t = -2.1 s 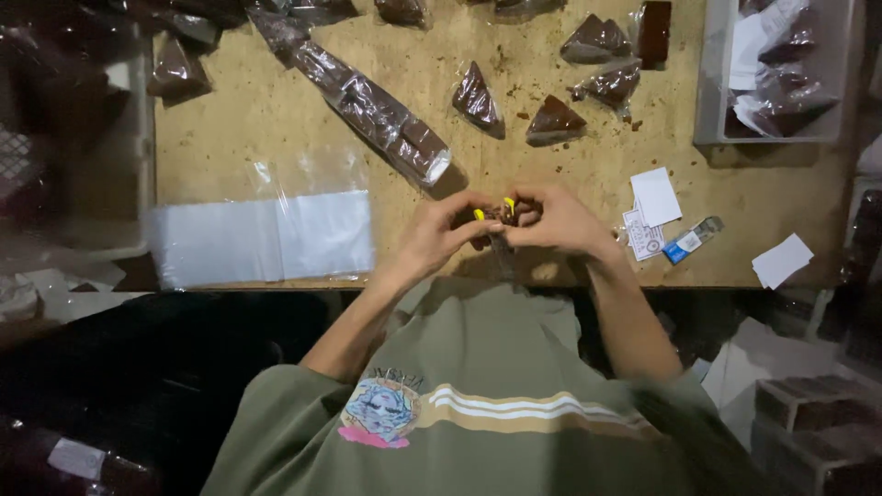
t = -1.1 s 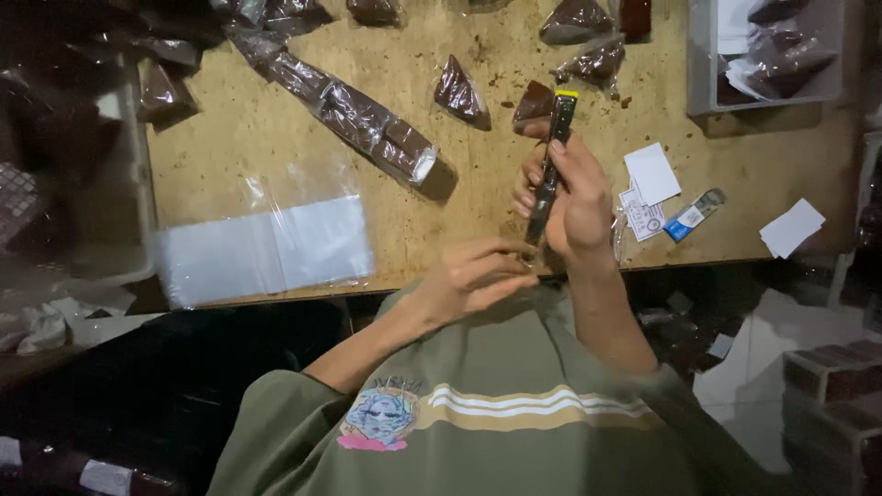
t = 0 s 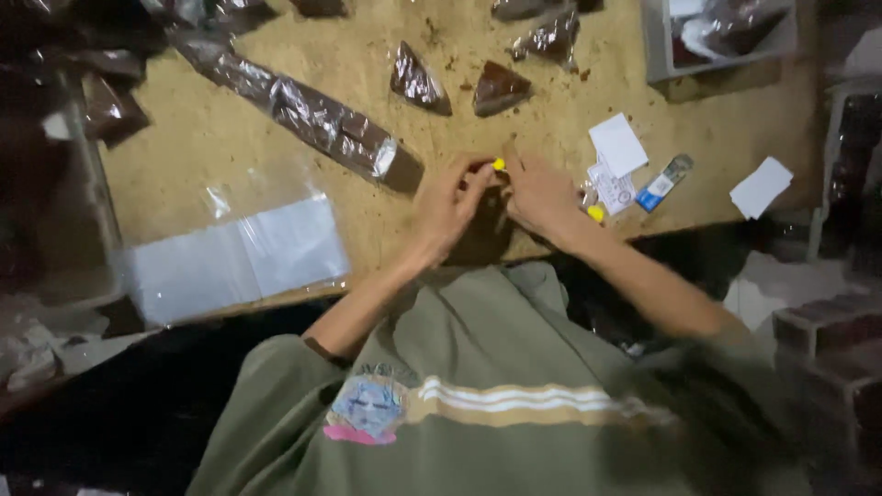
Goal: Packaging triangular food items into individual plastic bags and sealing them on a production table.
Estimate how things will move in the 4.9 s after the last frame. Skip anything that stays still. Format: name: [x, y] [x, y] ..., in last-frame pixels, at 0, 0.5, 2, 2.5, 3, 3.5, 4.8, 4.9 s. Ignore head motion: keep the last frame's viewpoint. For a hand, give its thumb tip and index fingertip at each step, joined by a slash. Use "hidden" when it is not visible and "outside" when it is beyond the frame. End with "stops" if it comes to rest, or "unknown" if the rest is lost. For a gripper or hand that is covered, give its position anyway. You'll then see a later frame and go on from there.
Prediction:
metal stapler with yellow tips: [544, 192] [489, 223] [456, 226] [527, 206] [524, 203] [526, 212] stops
small strip of staples: hidden hidden hidden [446, 162] [439, 186] hidden hidden hidden
left hand: [494, 174]/[490, 168] [486, 187]/[491, 194] [685, 155]/[683, 155] [449, 167]/[451, 131] [444, 196]/[437, 168] [484, 181]/[483, 181] [479, 188]/[494, 189] [474, 189]/[493, 175]
right hand: [510, 183]/[510, 161] [477, 223]/[488, 248] [516, 223]/[508, 222] [540, 193]/[498, 169] [534, 196]/[473, 163] [523, 206]/[474, 185] [535, 208]/[499, 214] [532, 205]/[490, 207]

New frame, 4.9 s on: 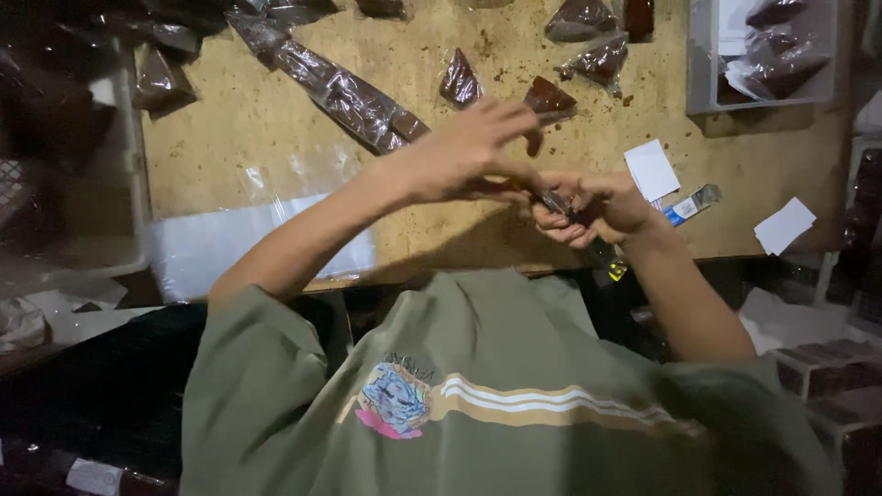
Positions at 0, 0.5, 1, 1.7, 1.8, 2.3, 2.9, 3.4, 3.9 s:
metal stapler with yellow tips: [573, 218] [563, 206] [535, 189] [591, 206] [585, 202] [521, 164] [612, 137] [590, 142] hidden
long plastic bag of brown wedges: [356, 101] [356, 101] [356, 101] [356, 101] [352, 106] [376, 111] [498, 182] [491, 176] [508, 158]
left hand: [522, 186]/[543, 175] [525, 170]/[525, 139] [527, 165]/[510, 123] [387, 119]/[378, 102] [446, 170]/[425, 141] [403, 149]/[401, 134] [502, 162]/[498, 149] [544, 173]/[543, 164] [499, 134]/[499, 128]
right hand: [580, 207]/[535, 205] [555, 190]/[519, 169] [539, 175]/[516, 187] [599, 147]/[587, 192] [589, 151]/[582, 190] [479, 161]/[483, 132] [625, 91]/[586, 122] [650, 99]/[583, 136] [628, 91]/[634, 101]

